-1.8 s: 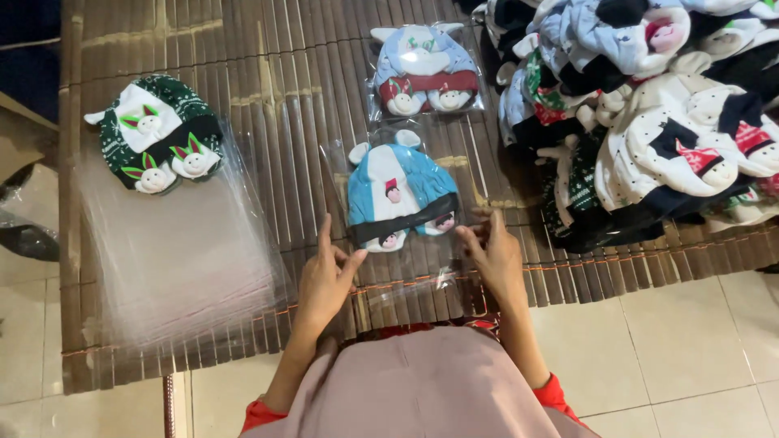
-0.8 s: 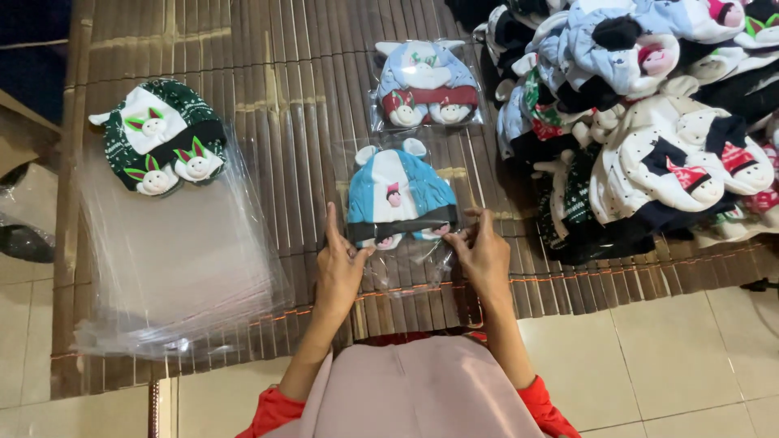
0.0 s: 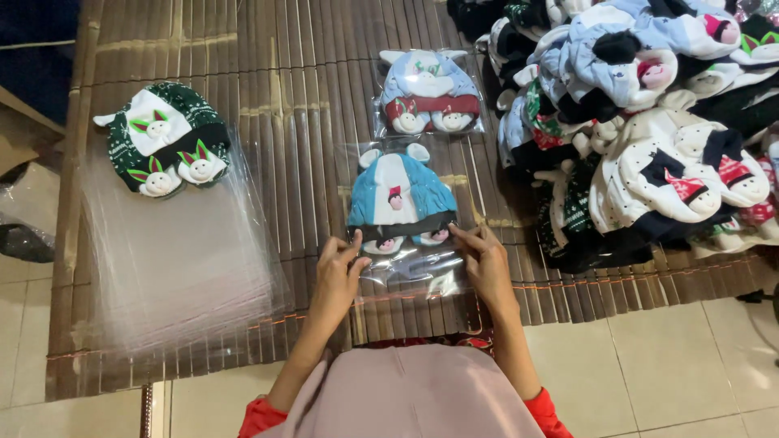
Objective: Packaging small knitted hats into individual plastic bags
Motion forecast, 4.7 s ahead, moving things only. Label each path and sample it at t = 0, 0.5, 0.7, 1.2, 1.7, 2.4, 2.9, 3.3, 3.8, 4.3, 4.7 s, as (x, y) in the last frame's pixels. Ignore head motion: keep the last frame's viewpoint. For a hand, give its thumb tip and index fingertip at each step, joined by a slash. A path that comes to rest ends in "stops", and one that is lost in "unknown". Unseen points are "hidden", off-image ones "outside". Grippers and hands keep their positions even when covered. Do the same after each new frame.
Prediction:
bagged turquoise and white hat set: (402, 207) (402, 210) (401, 211) (401, 209) (406, 202) (407, 213) (422, 88) (432, 65) (417, 27) (444, 42) (444, 42)
left hand: (370, 260)/(363, 234) (368, 271)/(363, 238) (364, 264)/(336, 234) (353, 245)/(321, 207) (350, 242)/(346, 228) (364, 235)/(323, 197) (380, 102)/(381, 93) (416, 132)/(381, 74) (395, 111)/(386, 63) (396, 104)/(375, 49) (404, 99)/(404, 117)
right hand: (464, 249)/(447, 228) (465, 264)/(447, 241) (463, 248)/(471, 235) (469, 234)/(486, 206) (476, 234)/(488, 229) (464, 231)/(478, 209) (480, 117)/(480, 103) (458, 124)/(468, 92) (441, 111)/(445, 73) (447, 114)/(452, 67) (478, 155)/(493, 107)

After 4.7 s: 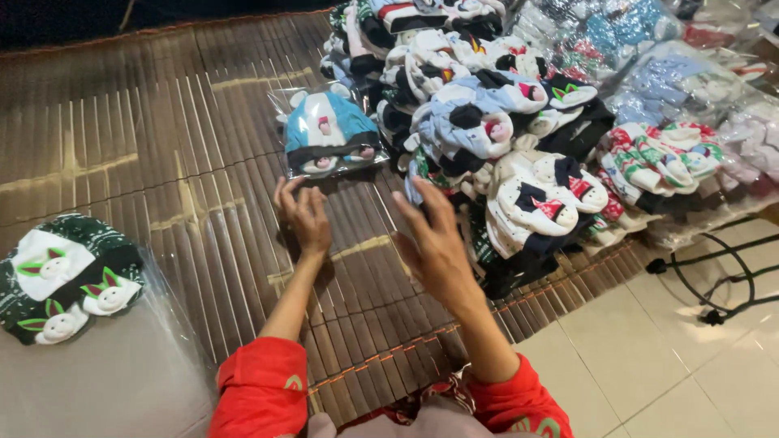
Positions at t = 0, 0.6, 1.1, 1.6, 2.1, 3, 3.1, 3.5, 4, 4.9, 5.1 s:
white dotted hat with ears and navy brim: (526, 195) (527, 207) (551, 196) (453, 267) (347, 284) (340, 290) (339, 287) (342, 286) stops
white snowman bootie with navy cuff: (578, 185) (580, 197) (545, 227) (500, 266) (381, 277) (394, 272) (397, 270) (403, 268) (384, 300) (386, 303) (386, 311)
white snowman bootie with navy cuff: (543, 206) (542, 222) (502, 257) (451, 302) (337, 306) (328, 312) (329, 312) (328, 308) (322, 307) stops
left hand: (317, 189)/(321, 204) (505, 286)/(512, 268) (536, 213)/(558, 217) (401, 232)/(465, 234) (323, 263)/(314, 233) (372, 323)/(367, 295) (373, 315)/(376, 310) (368, 312)/(376, 308) (356, 317)/(372, 304) (364, 314)/(377, 305) (360, 315)/(376, 297)
right hand: (394, 233)/(393, 194) (537, 246)/(547, 215) (605, 235)/(600, 231) (478, 335)/(462, 312) (353, 352)/(340, 312) (411, 285)/(409, 276) (413, 284)/(411, 274) (409, 285)/(418, 270) (387, 313)/(378, 312) (387, 325)/(378, 316) (394, 327)/(386, 319)

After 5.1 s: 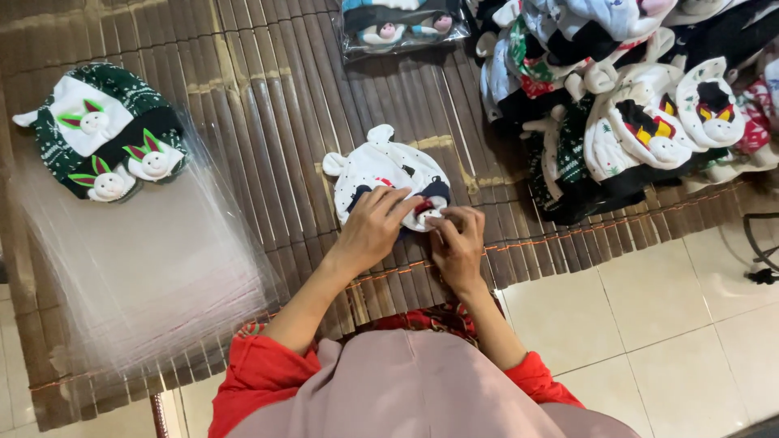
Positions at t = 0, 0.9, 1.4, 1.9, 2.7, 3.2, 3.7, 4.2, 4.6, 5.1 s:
white snowman bootie with navy cuff: (359, 201) (382, 209) (376, 206) (388, 222) (377, 229) (376, 235) stops
left hand: (401, 212)/(422, 195) (386, 234)/(383, 179) (377, 226)/(346, 213) (362, 226)/(361, 230) (360, 217)/(356, 218) (373, 225)/(369, 226) (375, 219)/(363, 226) (372, 221)/(361, 228) (373, 231)/(363, 236) (365, 225)/(361, 218)
right hand: (434, 229)/(427, 219) (423, 230)/(412, 216) (401, 219)/(398, 207) (388, 242)/(383, 228) (374, 244)/(374, 243) (378, 242)/(371, 233) (379, 260)/(372, 247) (374, 241)/(385, 231) (385, 236)/(379, 236) (425, 214)/(429, 214)

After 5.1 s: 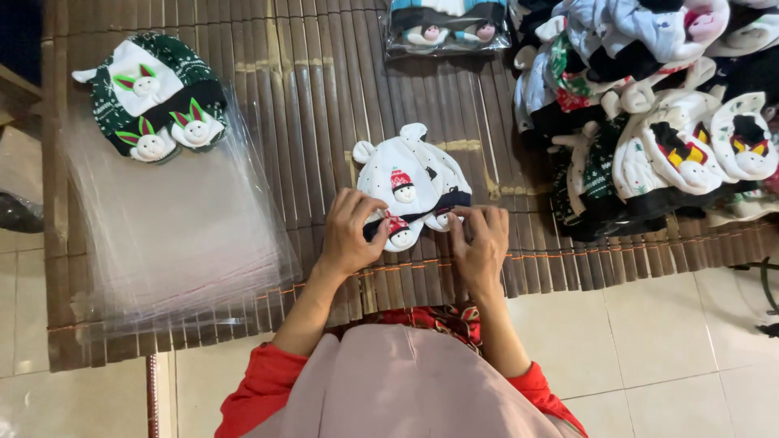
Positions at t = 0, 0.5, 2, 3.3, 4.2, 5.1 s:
white dotted hat with ears and navy brim: (411, 179) (407, 177) (390, 188) (410, 187) (458, 189) (476, 181)
white snowman bootie with navy cuff: (444, 217) (444, 215) (429, 218) (447, 222) (491, 225) hidden
white snowman bootie with navy cuff: (398, 232) hidden hidden (407, 237) (450, 239) (480, 233)
clear plastic bag: hidden hidden hidden (174, 241) (326, 187) (339, 175)
left hand: (389, 218)/(386, 211) (434, 203)/(434, 206) (419, 214)/(422, 213) (247, 223)/(236, 224) (383, 242)/(364, 213) (371, 239)/(358, 208)
right hand: (449, 215)/(454, 215) (440, 221)/(448, 208) (431, 202)/(450, 179) (450, 205)/(468, 186) (482, 204)/(480, 203) (487, 204)/(491, 197)

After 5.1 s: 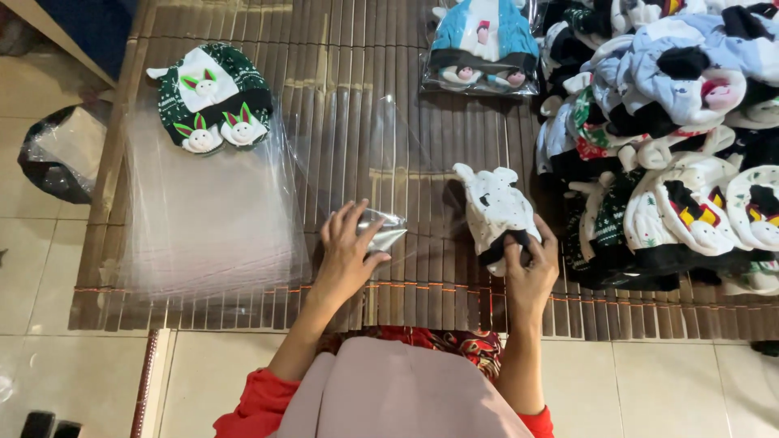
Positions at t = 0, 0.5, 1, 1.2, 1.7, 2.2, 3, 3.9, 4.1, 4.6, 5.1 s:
white dotted hat with ears and navy brim: (499, 214) (451, 221) (431, 249) (429, 257) (412, 289) (447, 256) (443, 217) (447, 224) stops
white snowman bootie with navy cuff: (497, 264) (464, 280) hidden hidden hidden hidden hidden (435, 276) (435, 278) (430, 281) (427, 274)
clear plastic bag: (371, 189) (360, 196) (358, 198) (357, 191) (369, 194) (390, 195) (433, 200) (440, 206) stops
left hand: (390, 254)/(383, 222) (377, 253)/(369, 249) (365, 242)/(368, 249) (362, 254)/(370, 232) (356, 245)/(374, 218) (373, 250)/(396, 223) (429, 268)/(458, 250) (440, 268)/(431, 257) (432, 266)/(434, 262) (427, 264)/(441, 253) (422, 277)/(440, 255)
right hand: (507, 238)/(511, 231) (463, 254)/(466, 244) (449, 283)/(452, 267) (448, 292)/(447, 275) (444, 320)/(439, 301) (472, 286)/(473, 272) (444, 261)/(450, 240) (480, 263)/(471, 254) (478, 266)/(484, 268) (431, 279)/(431, 267) (421, 288)/(429, 250)

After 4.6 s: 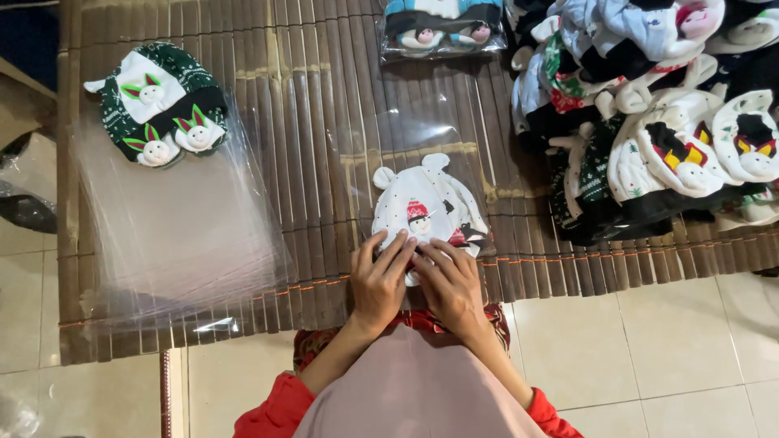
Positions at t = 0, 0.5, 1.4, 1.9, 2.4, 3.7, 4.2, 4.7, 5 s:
white dotted hat with ears and navy brim: (425, 211) (422, 207) (411, 200) (410, 192) (410, 188) (403, 137) (389, 146) stops
white snowman bootie with navy cuff: (463, 242) (461, 237) (446, 233) (440, 232) (446, 223) (431, 177) (419, 186) stops
white snowman bootie with navy cuff: (411, 270) (408, 263) (402, 253) (390, 241) (390, 241) (390, 241) (369, 195) (374, 202) (369, 195)
clear plastic bag: (417, 195) (415, 192) (408, 188) (407, 184) (409, 180) (405, 169) (393, 179) (398, 183) (395, 173)
left hand: (408, 252)/(419, 239) (405, 266)/(419, 242) (398, 269)/(388, 269) (434, 292)/(432, 275) (439, 315)/(422, 290) (405, 287)/(406, 273) (354, 223)/(319, 186) (357, 230)/(326, 189) (346, 224)/(328, 183)
right hand: (414, 267)/(411, 255) (407, 276)/(409, 236) (466, 237)/(480, 209) (442, 262)/(438, 254) (416, 259)/(403, 231) (431, 265)/(428, 235) (446, 208)/(458, 185) (456, 213)/(468, 180) (459, 209)/(469, 180)

